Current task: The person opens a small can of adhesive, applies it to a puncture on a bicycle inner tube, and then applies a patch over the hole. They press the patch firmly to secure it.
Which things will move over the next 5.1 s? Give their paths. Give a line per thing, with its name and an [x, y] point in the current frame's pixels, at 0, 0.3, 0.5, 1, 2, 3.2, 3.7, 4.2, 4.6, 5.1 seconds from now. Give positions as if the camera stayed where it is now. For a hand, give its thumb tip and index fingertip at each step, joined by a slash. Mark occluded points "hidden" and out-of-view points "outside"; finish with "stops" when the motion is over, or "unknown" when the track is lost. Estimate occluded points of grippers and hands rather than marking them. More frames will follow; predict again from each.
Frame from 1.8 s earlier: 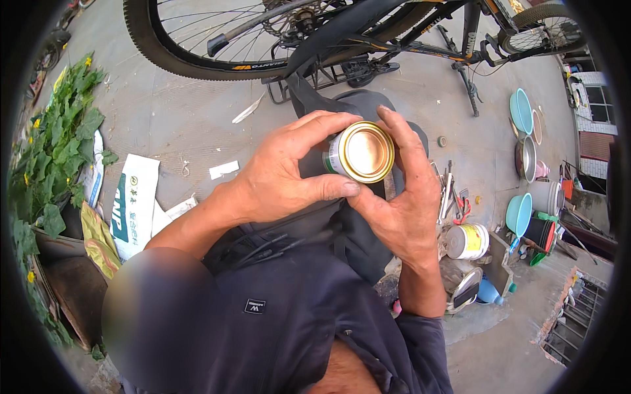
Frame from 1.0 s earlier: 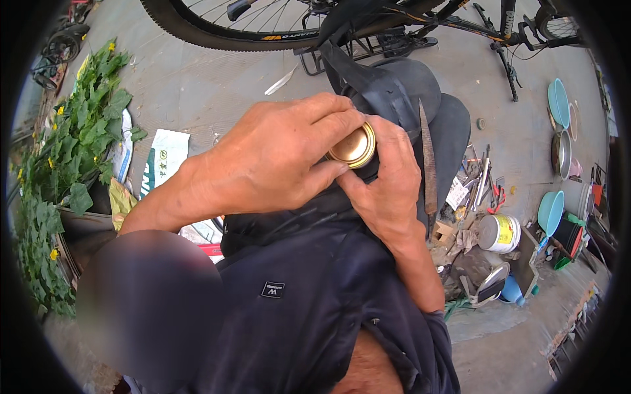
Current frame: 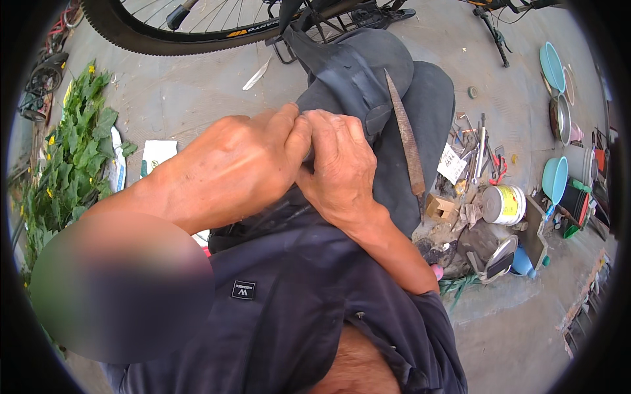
small green and white adhesive can: hidden hidden hidden hidden [294, 136] [307, 125] [311, 128] [316, 128] [312, 121] [313, 118]
round gold metal lid: hidden hidden hidden hidden [290, 133] [310, 120] [313, 123] [318, 123] [315, 116] [315, 114]
rusty pointed metal file: [408, 140] [408, 140] [408, 140] [408, 140] [408, 140] [397, 174] [396, 172] [398, 170] [401, 165] [391, 181]
left hand: [263, 164]/[286, 124] [263, 161]/[289, 122] [262, 160]/[288, 123] [262, 152]/[292, 122] [277, 165]/[310, 93] [314, 148]/[313, 87] [320, 147]/[313, 91] [322, 146]/[316, 92] [324, 140]/[308, 90] [321, 141]/[308, 86]
right hand: [299, 156]/[307, 113] [299, 153]/[307, 114] [297, 155]/[305, 116] [297, 153]/[306, 112] [298, 152]/[313, 108] [408, 185]/[390, 155] [417, 187]/[396, 151] [431, 189]/[403, 152] [433, 183]/[409, 145] [407, 195]/[396, 157]

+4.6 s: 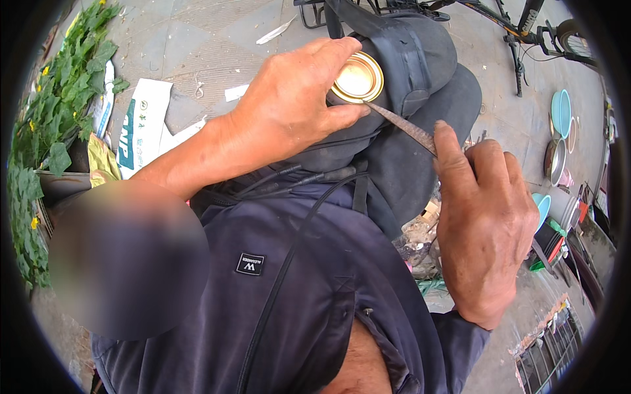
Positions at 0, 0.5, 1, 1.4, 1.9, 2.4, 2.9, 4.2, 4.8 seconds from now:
small green and white adhesive can: [352, 82] [351, 80] [357, 86] [350, 77] [347, 75] [357, 86] [354, 79] [349, 77] [336, 80]
round gold metal lid: [356, 78] [354, 76] [361, 83] [353, 73] [350, 71] [360, 83] [357, 76] [353, 73] [340, 77]
rusty pointed metal file: [437, 151] [418, 165] [445, 156] [423, 159] [426, 158] [434, 154] [425, 155] [396, 154] [355, 160]
left hand: [356, 105]/[359, 50] [351, 105]/[357, 46] [356, 113]/[368, 50] [352, 102]/[353, 41] [346, 97]/[352, 36] [350, 107]/[370, 48] [350, 103]/[365, 41] [352, 103]/[355, 41] [340, 108]/[343, 40]
right hand: [459, 177]/[448, 134] [427, 183]/[430, 142] [461, 174]/[455, 137] [428, 178]/[431, 137] [430, 177]/[433, 136] [444, 175]/[443, 138] [432, 174]/[434, 133] [386, 167]/[404, 134] [356, 171]/[363, 147]

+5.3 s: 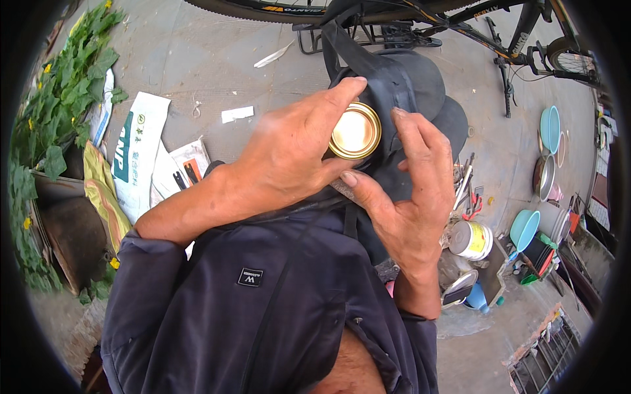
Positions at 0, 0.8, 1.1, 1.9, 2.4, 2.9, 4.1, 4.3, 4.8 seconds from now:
small green and white adhesive can: [351, 132] [365, 144] [361, 144] [365, 135] [345, 127] [350, 128] [359, 130] [361, 134] [366, 138]
round gold metal lid: [353, 130] [369, 138] [370, 135] [412, 120] [452, 143] [447, 140] [453, 135] stops
left hand: [347, 153]/[362, 80] [358, 158]/[390, 81] [361, 156]/[388, 79] [361, 155]/[386, 74] [340, 150]/[361, 67] [345, 151]/[369, 72] [351, 152]/[379, 75] [351, 152]/[380, 79] [348, 154]/[384, 89]
right hand: [355, 174]/[396, 114] [361, 163]/[381, 108] [367, 154]/[383, 110] [444, 125]/[418, 117] [472, 145]/[456, 151] [465, 143]/[453, 151] [440, 183]/[437, 154] [415, 176]/[391, 146] [397, 166]/[371, 132]

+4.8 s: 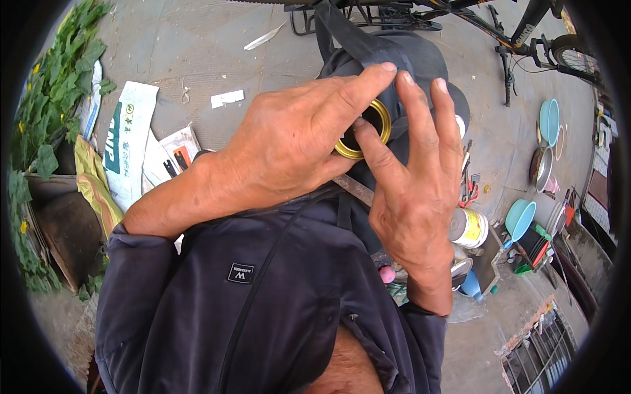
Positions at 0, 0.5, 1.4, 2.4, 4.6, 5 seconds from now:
small green and white adhesive can: [362, 128] [365, 130] [370, 137] [352, 114] stops
left hand: [342, 143]/[383, 75] [343, 142]/[390, 79] [348, 151]/[402, 78] [348, 136]/[377, 43] stops
right hand: [395, 158]/[368, 121] [398, 164]/[363, 123] [407, 166]/[368, 108] [423, 166]/[419, 105] [410, 108]/[395, 80] [418, 111]/[407, 83]

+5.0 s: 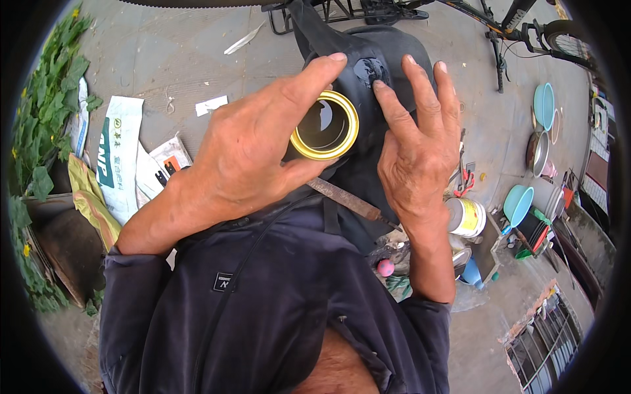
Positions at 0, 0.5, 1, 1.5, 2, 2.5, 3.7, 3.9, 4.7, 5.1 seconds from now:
small green and white adhesive can: [322, 126] [320, 124] [321, 127] [321, 127] [320, 127] [322, 125] [313, 132] stops
right hand: [400, 113]/[386, 84] [425, 123]/[403, 81] [395, 107]/[380, 81] [396, 107]/[384, 80] [386, 109]/[371, 84] [413, 105]/[392, 73] [398, 126]/[391, 94] [393, 113]/[387, 86] [440, 145]/[492, 136] [419, 139]/[476, 124]

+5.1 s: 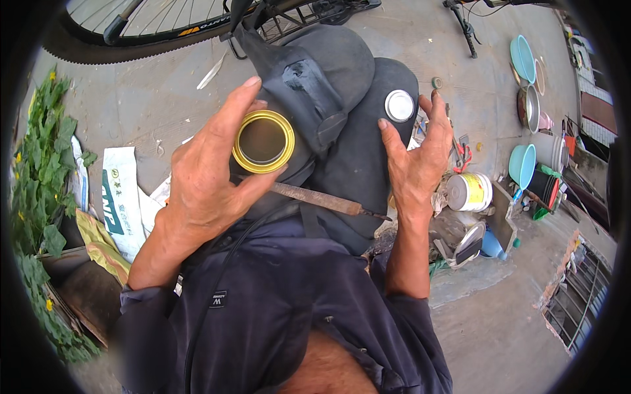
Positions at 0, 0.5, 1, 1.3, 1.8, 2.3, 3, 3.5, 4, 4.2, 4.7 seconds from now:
small green and white adhesive can: [262, 143] [266, 141] [268, 141] [269, 141] [285, 142] [284, 146] [283, 145] [278, 151] [308, 187] [316, 196] [315, 198]
round gold metal lid: [399, 105] [399, 105] [391, 110] [399, 116] [310, 144] [280, 149] [250, 156] [246, 163] [268, 211] [277, 222] [287, 242]
left hand: [271, 161]/[255, 77] [274, 159]/[262, 74] [276, 158]/[264, 74] [276, 157]/[266, 74] [287, 159]/[285, 82] [291, 157]/[283, 80] [289, 160]/[274, 78] [290, 159]/[272, 86] [316, 197]/[298, 106] [328, 221]/[313, 119] [323, 248]/[298, 157]
right hand: [387, 125]/[439, 93] [394, 121]/[438, 92] [390, 126]/[430, 93] [392, 126]/[429, 93] [334, 147]/[350, 95] [296, 151]/[275, 112] [291, 185]/[285, 156] [296, 187]/[295, 145] [340, 174]/[319, 131] [347, 175]/[320, 139] [361, 214]/[325, 149]

